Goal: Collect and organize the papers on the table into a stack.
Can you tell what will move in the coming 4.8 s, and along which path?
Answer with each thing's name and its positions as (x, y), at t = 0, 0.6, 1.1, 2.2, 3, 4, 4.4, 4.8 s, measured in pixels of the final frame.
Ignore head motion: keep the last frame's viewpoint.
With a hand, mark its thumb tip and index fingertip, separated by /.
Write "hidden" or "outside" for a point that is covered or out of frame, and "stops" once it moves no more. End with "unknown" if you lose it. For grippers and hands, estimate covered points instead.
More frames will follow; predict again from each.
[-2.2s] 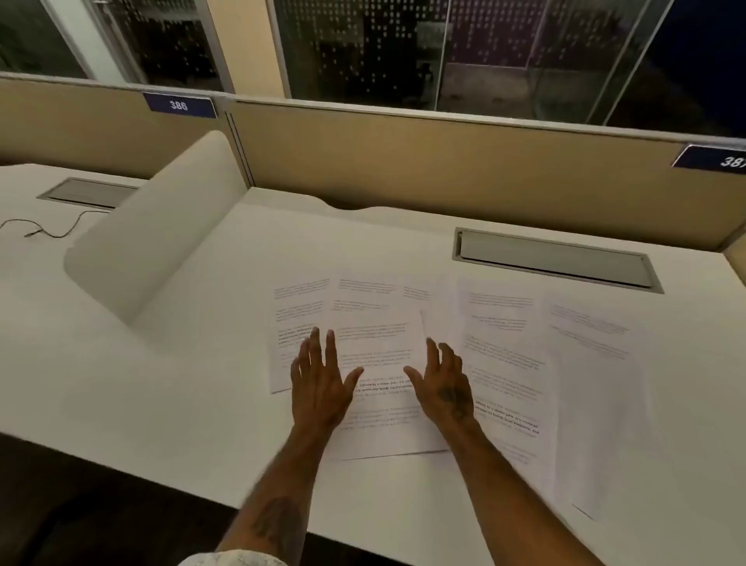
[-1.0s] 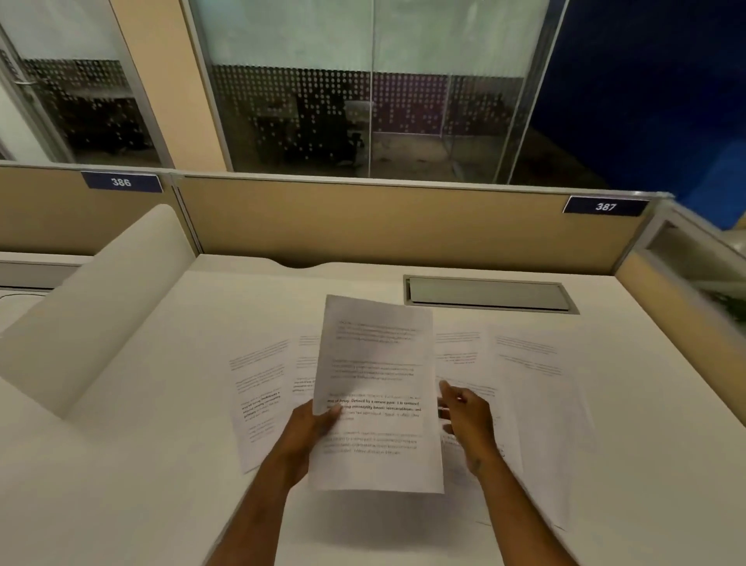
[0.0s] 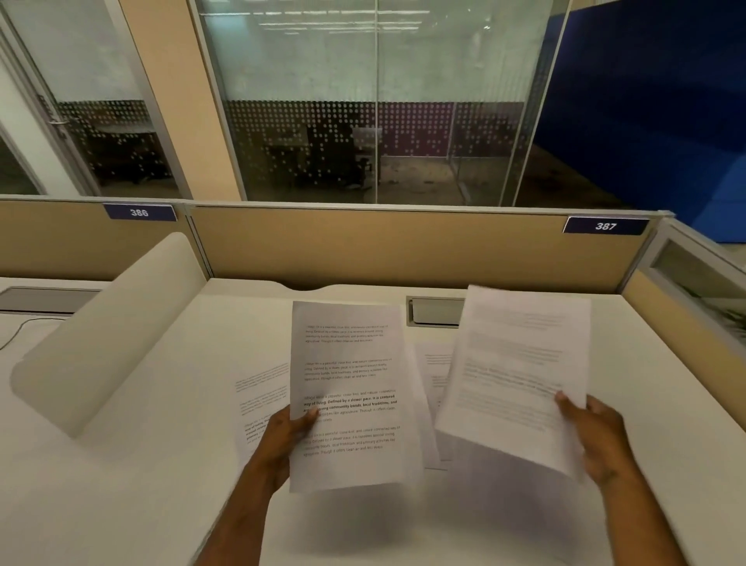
stack of printed papers: (347, 394) (368, 398) (378, 405) (386, 386) (374, 391) (370, 383) (326, 400) (323, 395)
printed paper sheet: (515, 376) (364, 399) hidden hidden hidden hidden hidden hidden
printed paper sheet: (525, 490) (525, 490) (525, 490) (568, 386) (549, 384) (376, 366) hidden hidden
printed paper sheet: (436, 385) (436, 385) (436, 385) (436, 385) (436, 385) (436, 385) (462, 391) (470, 342)
left hand: (322, 413)/(324, 406) (322, 399)/(335, 398) (347, 415)/(349, 397) (367, 398)/(353, 383) (344, 404)/(343, 390) (345, 389)/(336, 382) (309, 416)/(295, 407) (292, 413)/(290, 400)
right hand: (556, 398)/(558, 393) (412, 398)/(425, 375) (529, 506)/(568, 526) (514, 416)/(516, 408) (557, 420)/(569, 426) (399, 376)/(409, 342) (487, 416)/(515, 413) (488, 353)/(491, 344)

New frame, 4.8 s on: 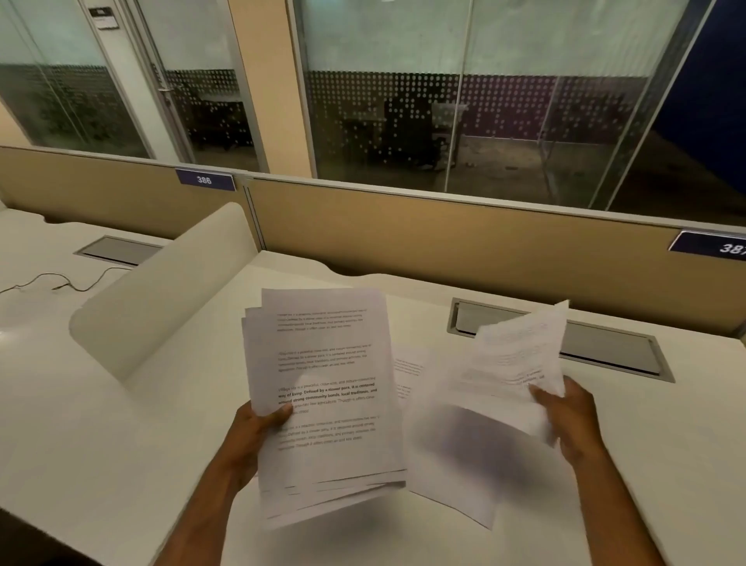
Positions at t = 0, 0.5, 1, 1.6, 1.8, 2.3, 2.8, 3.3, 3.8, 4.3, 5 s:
stack of printed papers: (329, 399) (338, 391) (298, 405) (250, 403) (252, 403) (251, 407) (260, 407) (258, 407) (292, 399) (245, 397) (164, 375)
printed paper sheet: (511, 371) (345, 371) hidden hidden hidden hidden hidden hidden hidden hidden hidden
white paper sheet with blank back: (457, 449) (457, 449) (457, 449) (455, 427) (451, 371) (423, 439) (426, 441) (432, 424) (323, 386) hidden hidden
printed paper sheet: (408, 376) (408, 376) (408, 376) (408, 376) (408, 376) (408, 376) (408, 376) (408, 376) (408, 376) (408, 376) (355, 396)
left hand: (293, 412)/(296, 397) (289, 386)/(300, 385) (267, 419)/(267, 404) (216, 420)/(222, 399) (221, 413)/(223, 397) (213, 423)/(220, 407) (225, 420)/(231, 407) (221, 418)/(229, 403) (242, 414)/(259, 393) (206, 414)/(217, 397) (124, 392)/(149, 376)
right hand: (531, 389)/(538, 377) (379, 396)/(394, 376) (449, 441)/(485, 448) (506, 414)/(515, 417) (486, 390)/(487, 391) (382, 420)/(400, 427) (441, 470)/(461, 471) (448, 428)/(455, 415) (346, 401)/(360, 387) (296, 381)/(314, 369) (369, 400)/(382, 406)

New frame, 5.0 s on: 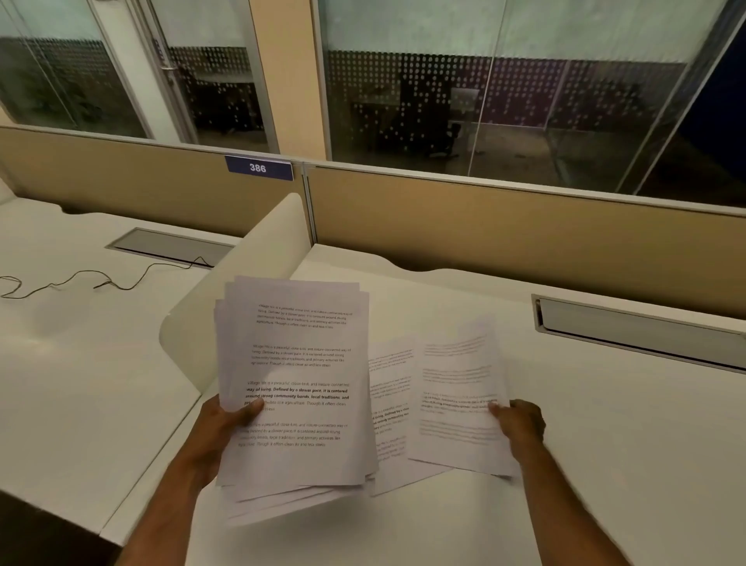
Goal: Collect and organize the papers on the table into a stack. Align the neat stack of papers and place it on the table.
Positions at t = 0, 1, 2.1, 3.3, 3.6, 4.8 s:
stack of printed papers: (296, 391) (297, 388) (515, 434) (581, 458) (578, 451) (579, 462)
printed paper sheet: (460, 403) (301, 382) hidden hidden hidden hidden
printed paper sheet: (393, 418) (407, 427) (570, 450) hidden hidden hidden
left hand: (271, 415)/(270, 391) (271, 407)/(268, 388) (449, 408)/(464, 410) (512, 378)/(505, 410) (539, 411)/(522, 402) (547, 434)/(526, 408)
right hand: (487, 408)/(498, 413) (435, 424)/(457, 405) (556, 445)/(555, 415) (674, 390)/(623, 407) (654, 424)/(607, 405) (619, 439)/(603, 417)

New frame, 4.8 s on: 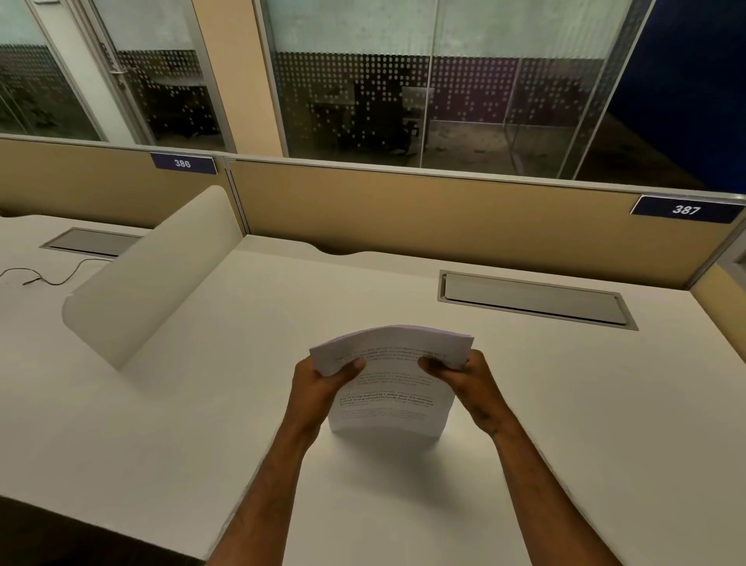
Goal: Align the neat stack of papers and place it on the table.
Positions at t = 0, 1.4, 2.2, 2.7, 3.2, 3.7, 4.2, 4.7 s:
stack of printed papers: (392, 383) (409, 399) (417, 403) (417, 400) (415, 369) (420, 368) (424, 378) (419, 369)
left hand: (363, 361)/(359, 346) (352, 366)/(345, 347) (341, 355)/(348, 376) (359, 378)/(349, 374) (405, 320)/(404, 318) (384, 341)/(317, 288) (376, 386)/(377, 371) (370, 407)/(380, 399)
right hand: (420, 361)/(418, 348) (473, 389)/(462, 382) (500, 374)/(481, 380) (510, 369)/(480, 384) (451, 375)/(456, 329) (472, 352)/(458, 348) (472, 381)/(457, 373) (458, 408)/(451, 400)

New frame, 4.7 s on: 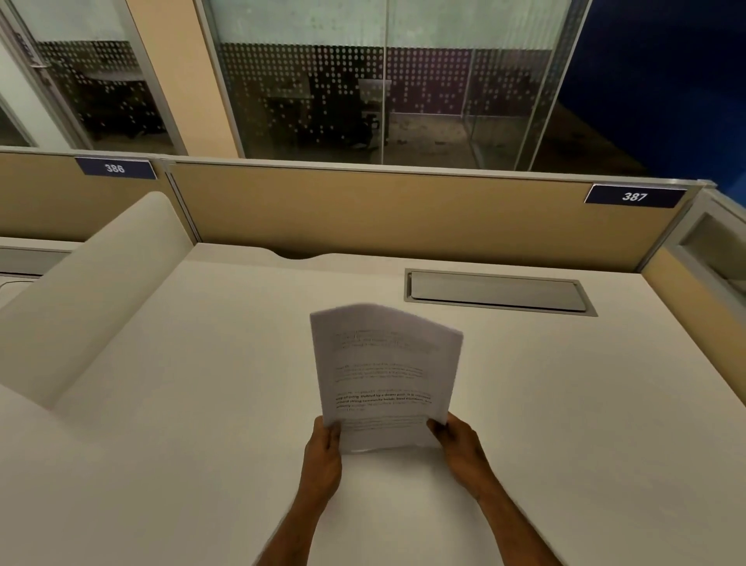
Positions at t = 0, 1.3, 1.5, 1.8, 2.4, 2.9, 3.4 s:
stack of printed papers: (386, 379) (360, 298) (362, 296) stops
left hand: (336, 425)/(346, 415) (325, 313)/(326, 320) (323, 311)/(324, 319) (316, 321)/(320, 320) stops
right hand: (428, 416)/(421, 409) (396, 324)/(389, 333) (397, 324)/(390, 333) (395, 317)/(389, 327) (400, 334)/(399, 338) stops

